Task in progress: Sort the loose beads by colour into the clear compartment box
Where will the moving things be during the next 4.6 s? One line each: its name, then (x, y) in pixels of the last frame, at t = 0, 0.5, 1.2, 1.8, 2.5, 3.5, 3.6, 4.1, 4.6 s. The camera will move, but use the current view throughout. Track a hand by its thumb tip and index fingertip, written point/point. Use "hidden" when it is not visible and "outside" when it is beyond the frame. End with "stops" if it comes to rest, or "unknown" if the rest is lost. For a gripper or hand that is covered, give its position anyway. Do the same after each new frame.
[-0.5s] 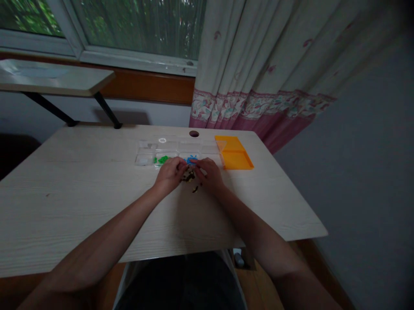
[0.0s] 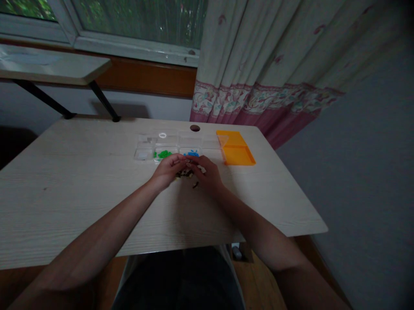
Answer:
dark brown bead: (187, 161) (197, 155) (212, 149) (209, 150) hidden hidden hidden hidden hidden
left hand: (188, 161)/(187, 162) (186, 164)/(190, 160) (183, 166)/(187, 164) (188, 176)/(187, 173) (185, 160)/(182, 165) (181, 160)/(183, 164) (182, 160)/(183, 165) (187, 173)/(189, 170) (190, 170)/(189, 169)
right hand: (190, 165)/(184, 157) (197, 154)/(197, 154) (214, 147)/(213, 149) (211, 148)/(210, 150) (200, 155)/(199, 156) (212, 150)/(211, 152) (211, 151)/(210, 153) (213, 149)/(210, 151) (215, 149)/(212, 151)

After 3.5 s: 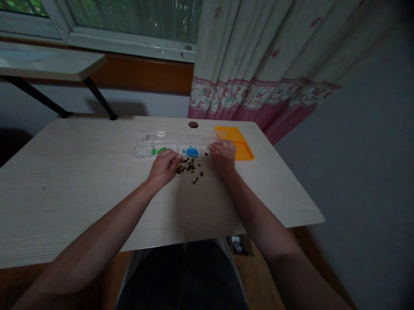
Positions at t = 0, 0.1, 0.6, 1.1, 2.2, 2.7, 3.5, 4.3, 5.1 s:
dark brown bead: hidden hidden hidden (191, 165) (184, 152) (187, 156) (196, 152) (209, 148) hidden
left hand: (181, 157)/(182, 162) (181, 158)/(183, 162) (187, 170)/(189, 167) (189, 167)/(188, 167) (186, 150)/(188, 155) (189, 155)/(189, 160) (190, 161)/(195, 157) (173, 165)/(179, 165) (174, 174)/(176, 170)
right hand: (211, 147)/(210, 149) (210, 148)/(209, 151) (212, 146)/(209, 149) (214, 146)/(211, 148) (187, 160)/(181, 149) (190, 159)/(187, 155) (197, 152)/(194, 153) (211, 147)/(209, 148) (211, 146)/(209, 147)

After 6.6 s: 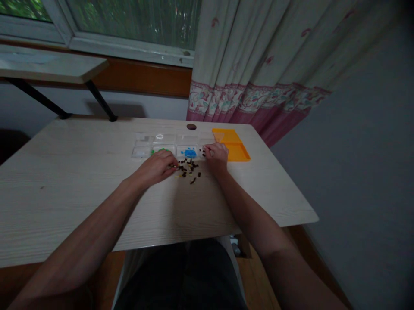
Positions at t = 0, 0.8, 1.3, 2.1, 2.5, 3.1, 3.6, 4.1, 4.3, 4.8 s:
dark brown bead: (177, 165) (182, 162) (204, 148) hidden hidden hidden hidden hidden hidden hidden
dark brown bead: hidden hidden hidden (185, 169) (180, 159) (179, 159) (205, 145) hidden hidden hidden
left hand: (177, 168)/(176, 168) (179, 166)/(178, 165) (183, 176)/(181, 170) (185, 173)/(185, 173) (179, 158)/(178, 164) (179, 157)/(178, 164) (192, 184)/(195, 178) (191, 180)/(192, 176) (191, 178)/(191, 175) (190, 175)/(187, 174)
right hand: (205, 147)/(204, 148) (184, 165)/(182, 164) (206, 150)/(207, 148) (208, 147)/(207, 149) (186, 163)/(182, 159) (184, 161)/(181, 160) (209, 145)/(207, 146) (208, 145)/(207, 147) (208, 145)/(207, 147) (206, 147)/(205, 150)

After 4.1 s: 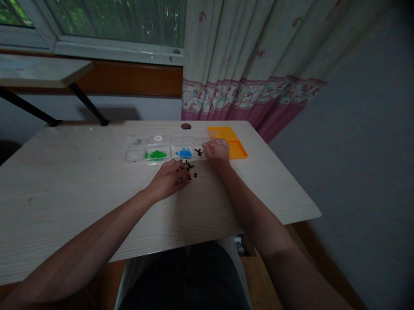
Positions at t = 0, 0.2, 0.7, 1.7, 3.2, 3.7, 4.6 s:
dark brown bead: hidden hidden (187, 175) (180, 162) (203, 144) hidden hidden
dark brown bead: hidden hidden hidden hidden hidden (181, 175) (176, 162)
left hand: (188, 181)/(189, 177) (188, 179)/(189, 176) (186, 177)/(184, 176) (180, 163)/(179, 159) (181, 179)/(180, 171) (180, 178)/(178, 174) (176, 161)/(174, 166)
right hand: (205, 144)/(204, 146) (204, 145)/(203, 147) (203, 147)/(202, 149) (191, 154)/(190, 157) (206, 145)/(205, 146) (204, 148)/(203, 147) (179, 167)/(177, 163)

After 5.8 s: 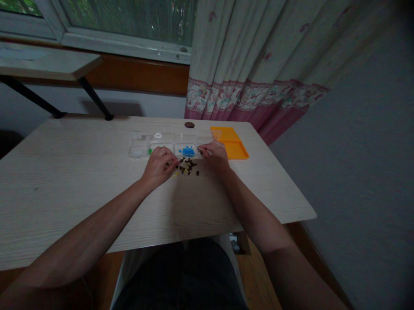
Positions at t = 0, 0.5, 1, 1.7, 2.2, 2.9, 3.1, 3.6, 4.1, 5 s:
dark brown bead: hidden hidden hidden (183, 168) (180, 159) (180, 159) (191, 153) (200, 149) hidden hidden
left hand: (178, 160)/(176, 163) (177, 169)/(182, 167) (180, 174)/(183, 170) (182, 172)/(182, 171) (179, 159)/(178, 162) (178, 159)/(177, 163) (177, 158)/(177, 162) (178, 167)/(178, 164) (178, 169)/(180, 166) (180, 166)/(179, 165)
right hand: (199, 149)/(197, 149) (205, 147)/(203, 148) (204, 147)/(201, 147) (202, 147)/(200, 147) (186, 161)/(183, 158) (183, 162)/(181, 160) (191, 155)/(190, 155) (202, 148)/(201, 150) (205, 146)/(203, 147) (194, 168)/(190, 166)

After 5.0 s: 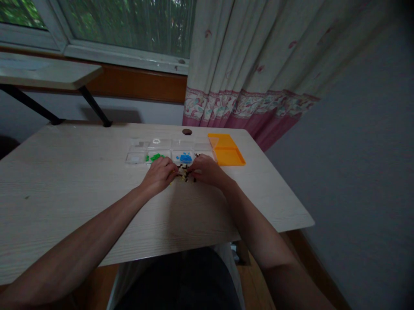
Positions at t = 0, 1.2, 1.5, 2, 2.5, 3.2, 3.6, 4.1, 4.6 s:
dark brown bead: hidden hidden hidden (188, 173) (187, 171) (199, 156) (197, 156) hidden hidden
dark brown bead: hidden hidden hidden hidden (180, 169) (177, 166) (176, 166) (178, 168) (189, 162)
right hand: (192, 174)/(188, 173) (190, 171)/(189, 171) (190, 171)/(188, 171) (192, 176)/(188, 175) (191, 175)/(188, 174) (201, 156)/(201, 157) (197, 156)/(196, 156) (180, 171)/(177, 170) (189, 162)/(189, 163)

